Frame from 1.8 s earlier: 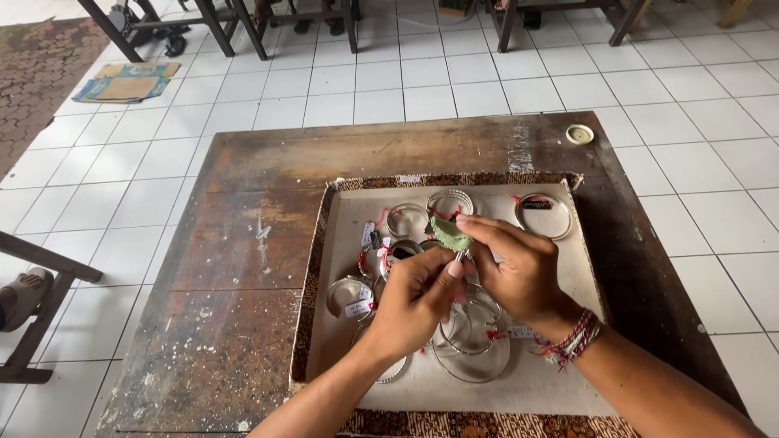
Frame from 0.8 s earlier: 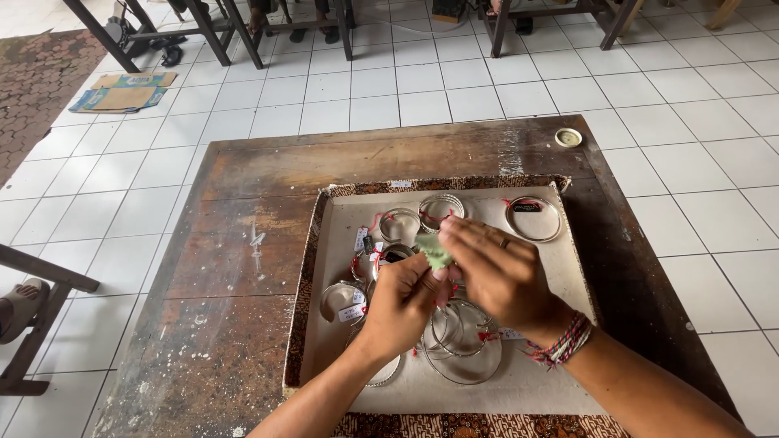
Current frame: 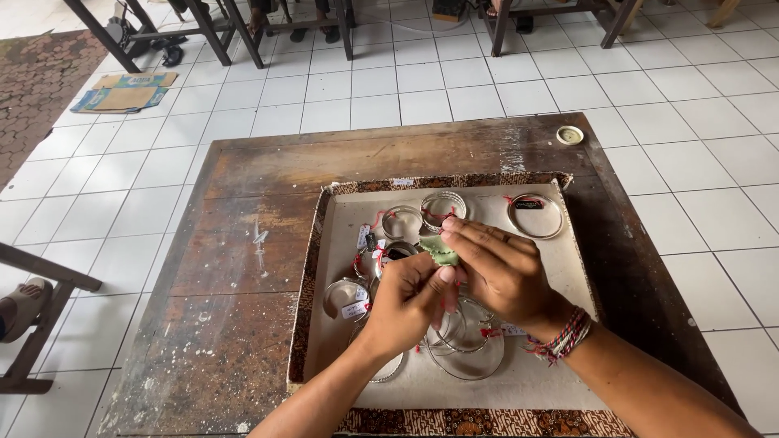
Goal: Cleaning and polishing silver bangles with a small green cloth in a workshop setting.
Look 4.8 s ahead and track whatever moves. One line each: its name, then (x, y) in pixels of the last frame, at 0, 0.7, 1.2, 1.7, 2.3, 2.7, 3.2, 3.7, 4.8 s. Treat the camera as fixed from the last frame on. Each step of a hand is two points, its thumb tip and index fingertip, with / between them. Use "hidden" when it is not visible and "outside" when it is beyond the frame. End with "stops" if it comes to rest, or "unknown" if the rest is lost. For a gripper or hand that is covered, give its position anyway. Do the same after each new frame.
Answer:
small green polishing cloth: (438, 251) (440, 250) (438, 247) (441, 219) (440, 214) (437, 242) (443, 223) (445, 215) (438, 230)
silver bangle with tag: (448, 273) (448, 272) (447, 269) (448, 251) (446, 245) (437, 262) (435, 249) (438, 241) (447, 253)
left hand: (453, 269)/(460, 290) (457, 267)/(462, 286) (456, 266)/(461, 292) (448, 267)/(459, 278) (445, 259)/(457, 273) (438, 254)/(451, 273) (422, 249)/(441, 259) (428, 255)/(445, 261) (452, 266)/(455, 274)
right hand: (444, 261)/(441, 239) (460, 238)/(446, 236) (448, 250)/(446, 231) (460, 228)/(450, 218) (459, 232)/(450, 231) (453, 239)/(437, 227) (455, 236)/(447, 228) (461, 229)/(450, 225) (456, 233)/(443, 220)

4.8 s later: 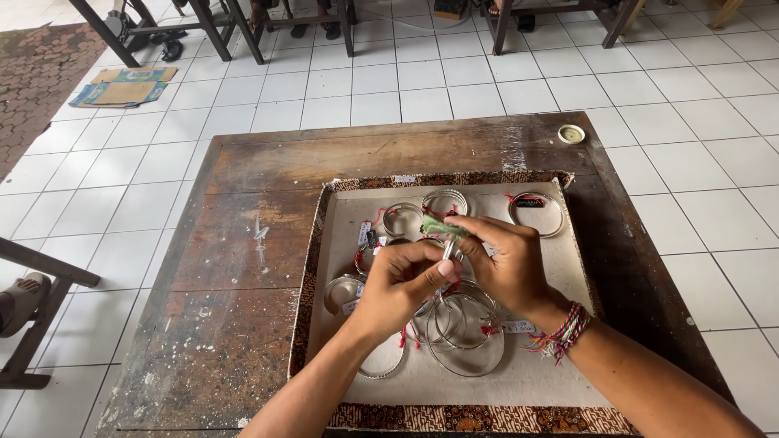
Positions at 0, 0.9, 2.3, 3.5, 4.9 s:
left hand: (453, 264)/(456, 272) (456, 272)/(454, 275) (456, 268)/(450, 278) (465, 276)/(453, 287) (454, 266)/(449, 281)
right hand: (459, 231)/(445, 218) (454, 230)/(455, 248) (452, 229)/(462, 252) (457, 228)/(449, 231) (457, 231)/(451, 228)

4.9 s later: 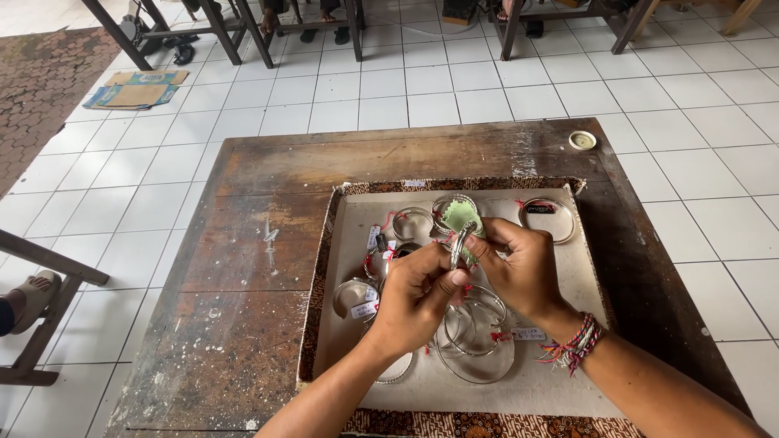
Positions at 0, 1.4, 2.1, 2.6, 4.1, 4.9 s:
small green polishing cloth: (460, 219) (450, 226) (455, 221) (476, 211) (461, 226) (465, 226)
left hand: (466, 271)/(460, 286) (475, 279)/(459, 291) (479, 283)/(468, 294) (456, 265)/(455, 280) (473, 278)/(466, 291) (474, 279)/(467, 292)
right hand: (468, 235)/(462, 232) (464, 236)/(470, 258) (459, 239)/(449, 240) (445, 234)/(462, 228) (463, 240)/(461, 245) (465, 237)/(467, 244)

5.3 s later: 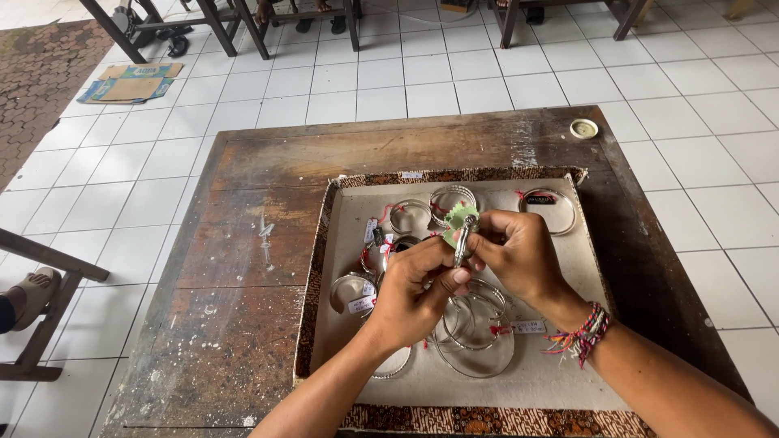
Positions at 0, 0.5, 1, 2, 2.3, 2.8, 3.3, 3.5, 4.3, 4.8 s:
small green polishing cloth: (459, 219) (456, 223) (460, 224) (464, 220) (463, 226) (458, 240) (450, 239) (450, 249) (458, 237) (457, 235)
silver bangle with tag: (464, 241) (464, 244) (462, 245) (458, 240) (450, 242) (452, 257) (447, 258) (453, 263) (456, 254) (456, 251)
left hand: (476, 270)/(468, 284) (471, 273)/(462, 285) (466, 274)/(461, 285) (468, 263)/(467, 281) (453, 258)/(458, 277) (454, 258)/(458, 276) (452, 252)/(455, 279) (457, 257)/(456, 286) stops
right hand: (460, 236)/(463, 242) (462, 235)/(467, 246) (460, 236)/(472, 254) (463, 231)/(463, 240) (464, 227)/(461, 217) (483, 271)/(443, 225) (460, 246)/(453, 231) (462, 246)/(453, 246) (471, 230)/(460, 230) (469, 230)/(459, 226)

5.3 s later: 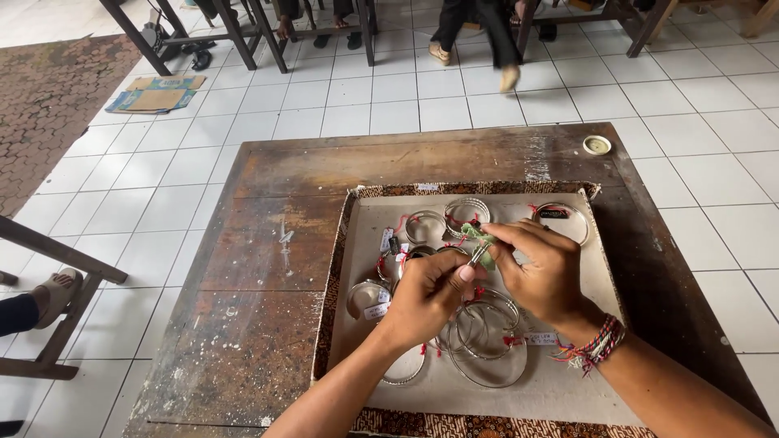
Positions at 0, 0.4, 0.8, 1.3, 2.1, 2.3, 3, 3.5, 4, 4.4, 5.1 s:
silver bangle with tag: (476, 255) (475, 254) (474, 252) (469, 257) (473, 248) (474, 252) (474, 251) (470, 264) (484, 250) (477, 266) (461, 262)
left hand: (472, 268)/(482, 283) (470, 268)/(478, 278) (467, 267)/(477, 280) (464, 264)/(476, 282) (462, 264)/(472, 279) (465, 264)/(474, 280) (467, 267)/(463, 286) (472, 269)/(471, 290) (475, 268)/(477, 297) (478, 273)/(475, 296) (451, 253)/(464, 275)
right hand: (491, 237)/(481, 229) (488, 235)/(483, 222) (487, 237)/(479, 226) (489, 238)/(477, 236) (491, 236)/(482, 227) (489, 237)/(481, 227) (476, 243)/(477, 235) (488, 243)/(478, 232) (492, 236)/(491, 226) (490, 242)/(487, 228) (505, 252)/(470, 231)

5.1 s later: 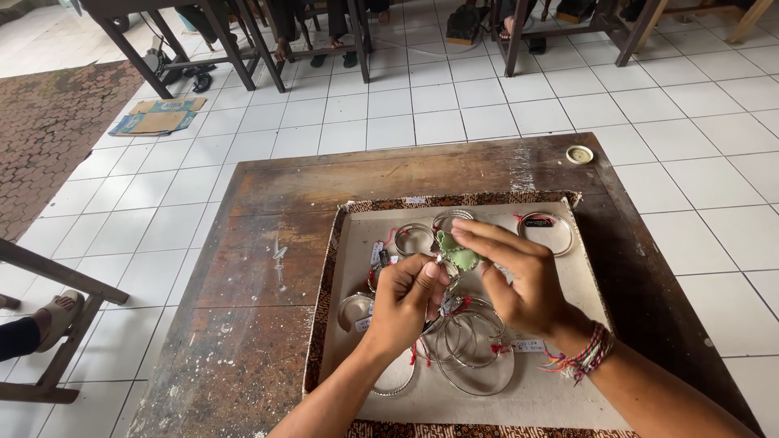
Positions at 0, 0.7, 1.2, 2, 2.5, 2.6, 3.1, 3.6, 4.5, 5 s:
silver bangle with tag: (446, 271) (460, 264) (452, 274) (452, 276) (451, 279) (451, 280) (454, 270) (453, 266) (453, 270) (448, 264)
left hand: (436, 263)/(449, 284) (457, 281)/(455, 302) (454, 276)/(456, 302) (454, 278)/(462, 297) (452, 277)/(464, 296) (452, 278)/(462, 297) (448, 274)/(459, 294) (445, 277)/(456, 297) (446, 280)/(456, 298) (432, 263)/(444, 286)
right hand: (485, 260)/(451, 241) (466, 250)/(467, 234) (461, 259)/(459, 243) (472, 259)/(460, 246) (472, 260)/(458, 248) (472, 261)/(456, 248) (477, 253)/(464, 240) (469, 249)/(467, 228) (465, 251)/(455, 235) (464, 253)/(453, 239)

